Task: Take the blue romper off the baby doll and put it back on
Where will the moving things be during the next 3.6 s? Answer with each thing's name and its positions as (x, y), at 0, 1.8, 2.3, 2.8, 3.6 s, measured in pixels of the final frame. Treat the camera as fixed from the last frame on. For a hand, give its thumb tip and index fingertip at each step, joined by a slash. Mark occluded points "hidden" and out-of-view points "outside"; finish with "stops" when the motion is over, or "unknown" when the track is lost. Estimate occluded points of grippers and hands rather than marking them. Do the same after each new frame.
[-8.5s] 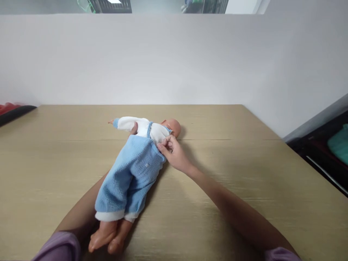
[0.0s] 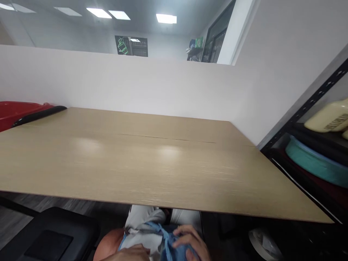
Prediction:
baby doll in white clothes: (142, 243) (141, 256) outside outside outside
blue fleece romper: (174, 245) hidden (178, 257) (175, 256) (194, 250)

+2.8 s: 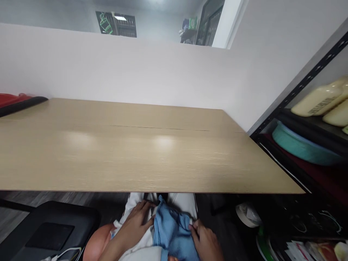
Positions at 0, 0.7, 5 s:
baby doll in white clothes: (140, 243) (142, 242) (165, 196)
blue fleece romper: (174, 232) (190, 226) hidden
left hand: (155, 216)/(157, 207) (153, 217)/(155, 210) (149, 155)/(171, 142)
right hand: (193, 227)/(194, 233) (213, 211)/(214, 214) (185, 187)/(188, 171)

